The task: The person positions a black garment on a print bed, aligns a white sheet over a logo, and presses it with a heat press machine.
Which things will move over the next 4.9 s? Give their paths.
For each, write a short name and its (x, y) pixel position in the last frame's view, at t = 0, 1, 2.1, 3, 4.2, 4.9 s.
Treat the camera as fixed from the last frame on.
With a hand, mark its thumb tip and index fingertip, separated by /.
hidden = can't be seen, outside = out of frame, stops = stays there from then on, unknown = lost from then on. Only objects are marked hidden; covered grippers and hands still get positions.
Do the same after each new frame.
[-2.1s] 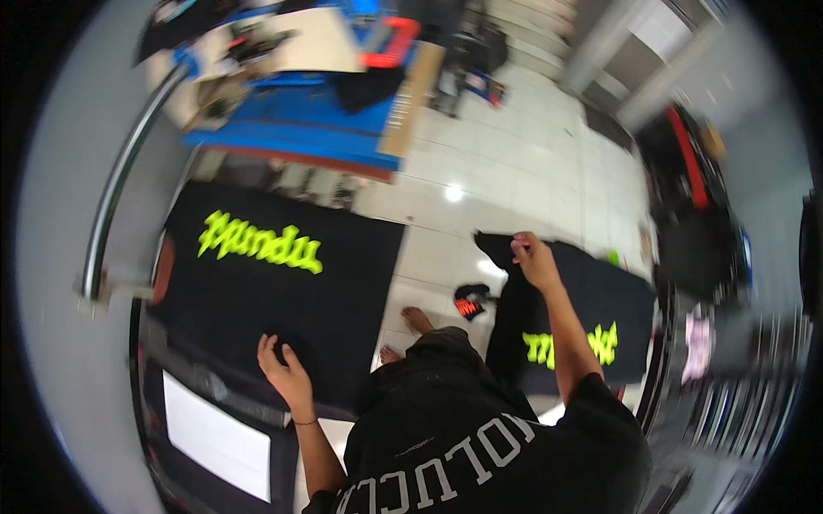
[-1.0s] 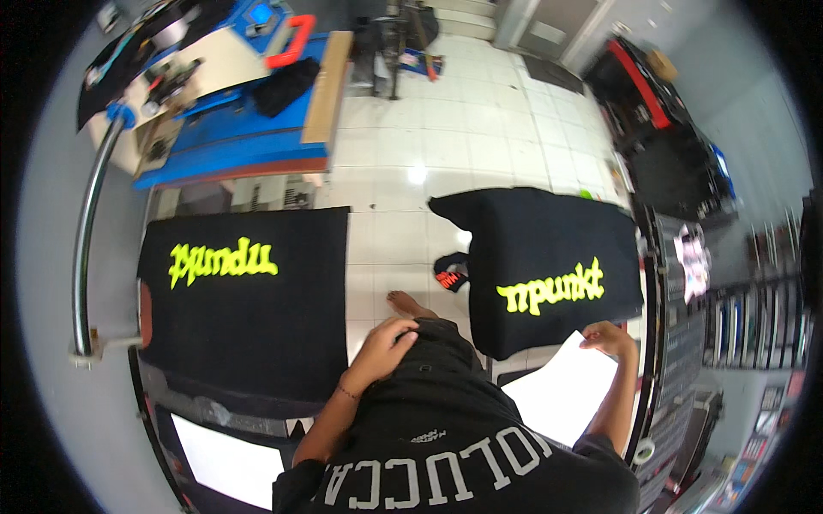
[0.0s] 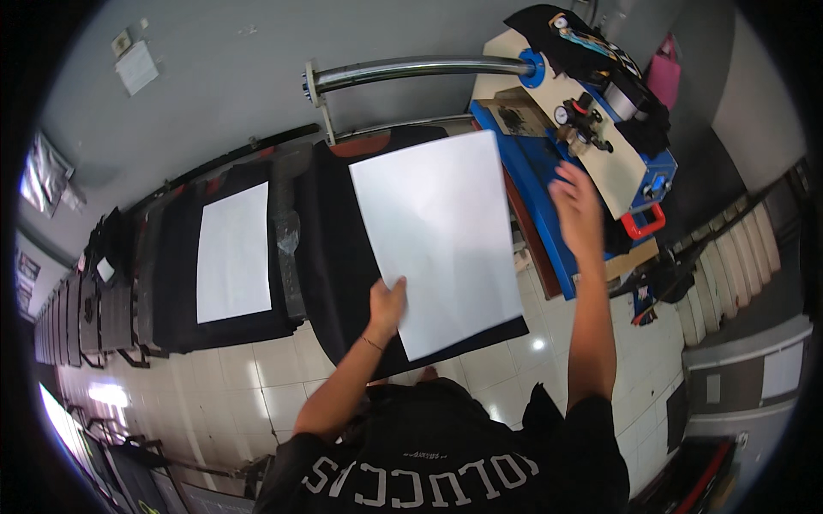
white sheet of paper: (234, 253) (234, 253) (234, 253) (363, 216) (382, 83) outside
left hand: (404, 279)/(405, 276) (400, 249)/(392, 253) (469, 292)/(470, 293) (327, 290)/(328, 288) (397, 204)/(378, 184) (379, 139)/(379, 133)
right hand: (555, 186)/(565, 165) (615, 237)/(634, 228) (668, 219)/(673, 197) (552, 248)/(543, 239) (403, 16)/(410, 18) (722, 77)/(726, 76)

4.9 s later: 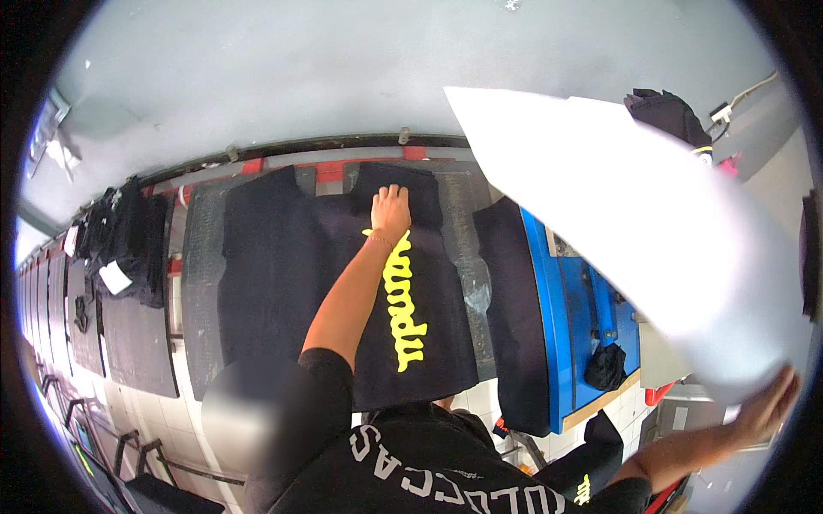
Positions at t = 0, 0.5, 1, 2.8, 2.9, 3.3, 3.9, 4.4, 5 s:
white sheet of paper: (643, 218) (647, 421) (625, 494) hidden hidden hidden hidden hidden hidden
blue heat press head with red handle: (617, 321) (617, 321) (617, 321) (642, 315) (638, 311) (642, 302) (645, 299) stops
left hand: (405, 203)/(405, 193) (416, 182)/(415, 177) (425, 181)/(420, 167) (481, 395)/(483, 396) (484, 400)/(485, 400) (490, 400)/(490, 397) (451, 434)/(445, 433) (470, 393)/(463, 392) (482, 365)/(479, 367)

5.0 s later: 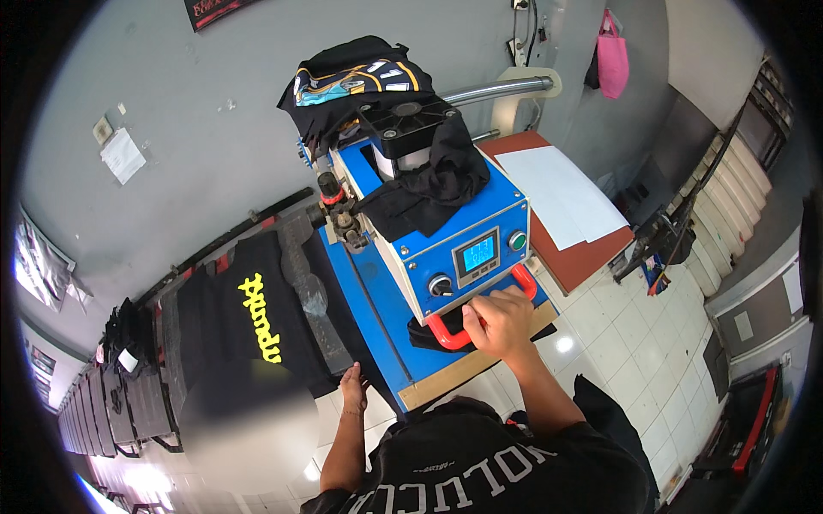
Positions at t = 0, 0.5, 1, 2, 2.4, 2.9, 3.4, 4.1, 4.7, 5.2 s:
black garment with neon logo: (341, 315) (343, 321) (343, 320) (337, 314) (332, 309) (358, 304) (382, 305) (391, 292) (322, 337) (208, 317)
white sheet of paper: hidden hidden hidden hidden hidden (396, 282) (396, 282) (442, 264) (410, 260) (252, 258)
blue heat press head with red handle: (418, 225) (420, 225) (420, 224) (423, 237) (423, 237) (478, 204) (545, 170) (558, 148) stops
left hand: (354, 363)/(359, 367) (352, 361)/(359, 371) (350, 363)/(355, 375) (351, 370)/(357, 381) (351, 369)/(359, 380) (381, 393)/(386, 391) (353, 405)/(358, 398) (320, 403)/(325, 394) (237, 389)/(242, 371) (94, 315)/(100, 310)
right hand: (466, 308)/(481, 319) (467, 308)/(482, 319) (469, 307)/(482, 319) (478, 315)/(489, 325) (485, 317)/(494, 325) (556, 256)/(560, 266) (589, 218)/(594, 217) (538, 287)/(538, 277) (577, 231)/(565, 211) (237, 140)/(242, 145)

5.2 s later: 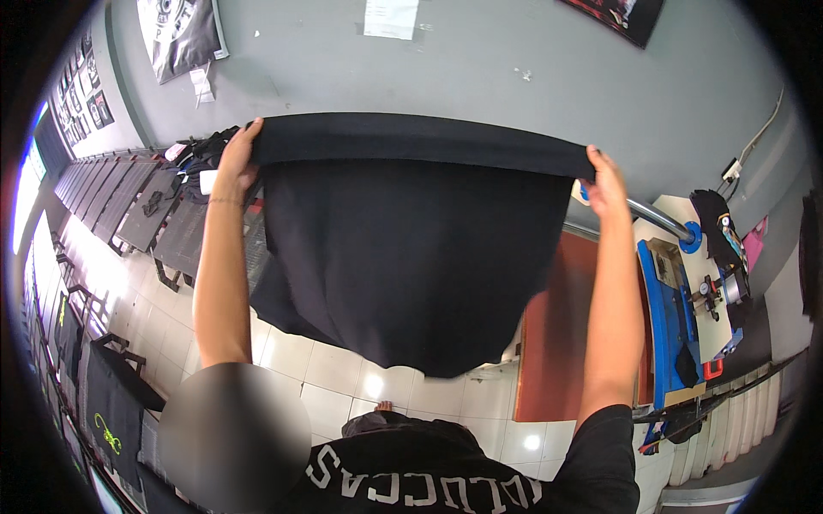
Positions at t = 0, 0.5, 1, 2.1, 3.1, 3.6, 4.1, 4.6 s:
black garment with neon logo: (411, 238) (356, 170) (301, 256) (558, 321) stops
black garment with neon logo: (586, 492) (586, 492) (586, 492) (586, 492) outside outside outside outside
white sheet of paper: (537, 239) (402, 142) (393, 262) (438, 286) stops
left hand: (257, 117)/(266, 119) (203, 160)/(215, 158) (253, 299)/(258, 302) (286, 293)/(285, 289) outside outside (509, 505)/(506, 498) (551, 513)/outside
right hand: (593, 144)/(585, 147) (576, 204)/(568, 199) (453, 353)/(448, 357) (484, 427)/(477, 430) outside outside outside outside

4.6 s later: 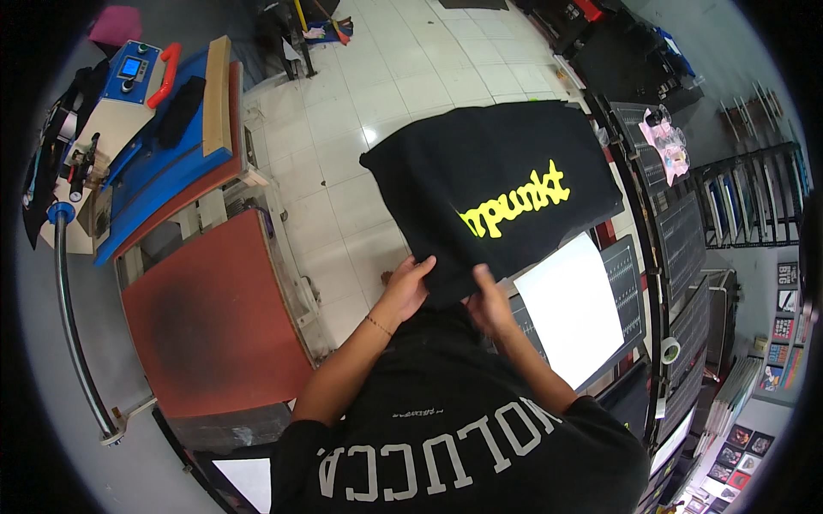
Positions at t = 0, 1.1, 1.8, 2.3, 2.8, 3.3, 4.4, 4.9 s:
black garment with neon logo: (489, 186) (133, 355) (193, 360) (223, 338) (231, 333) (225, 330) stops
white sheet of paper: (571, 308) (571, 308) (571, 308) (571, 308) (571, 308) (571, 308) (548, 290) (286, 194)

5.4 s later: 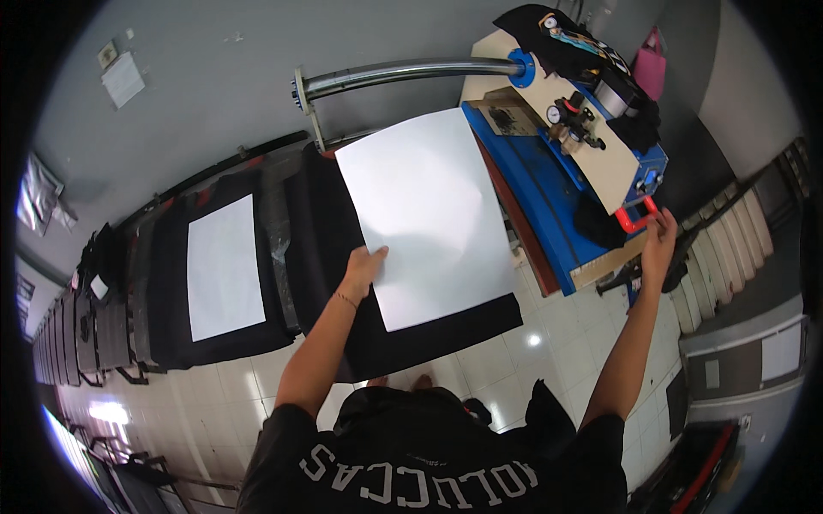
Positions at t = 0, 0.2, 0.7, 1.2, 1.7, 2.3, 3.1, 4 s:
white sheet of paper: (224, 270) (224, 270) (224, 270) (224, 270) (224, 270) (224, 270) (224, 270) (363, 186)
white sheet of paper: (427, 218) (423, 226) (444, 221) (444, 221) hidden hidden hidden hidden
left hand: (388, 249)/(390, 254) (383, 237)/(380, 243) (379, 249)/(360, 241) (592, 249)/(588, 219) (620, 255)/(608, 209) (562, 268)/(563, 244) (315, 311)/(310, 308) (380, 277)/(354, 257)
right hand: (651, 216)/(659, 208) (638, 223)/(649, 213) (604, 230)/(626, 217) (629, 222)/(641, 205) (647, 216)/(657, 193) (653, 212)/(662, 191) (446, 277)/(439, 266) (392, 157)/(401, 157)

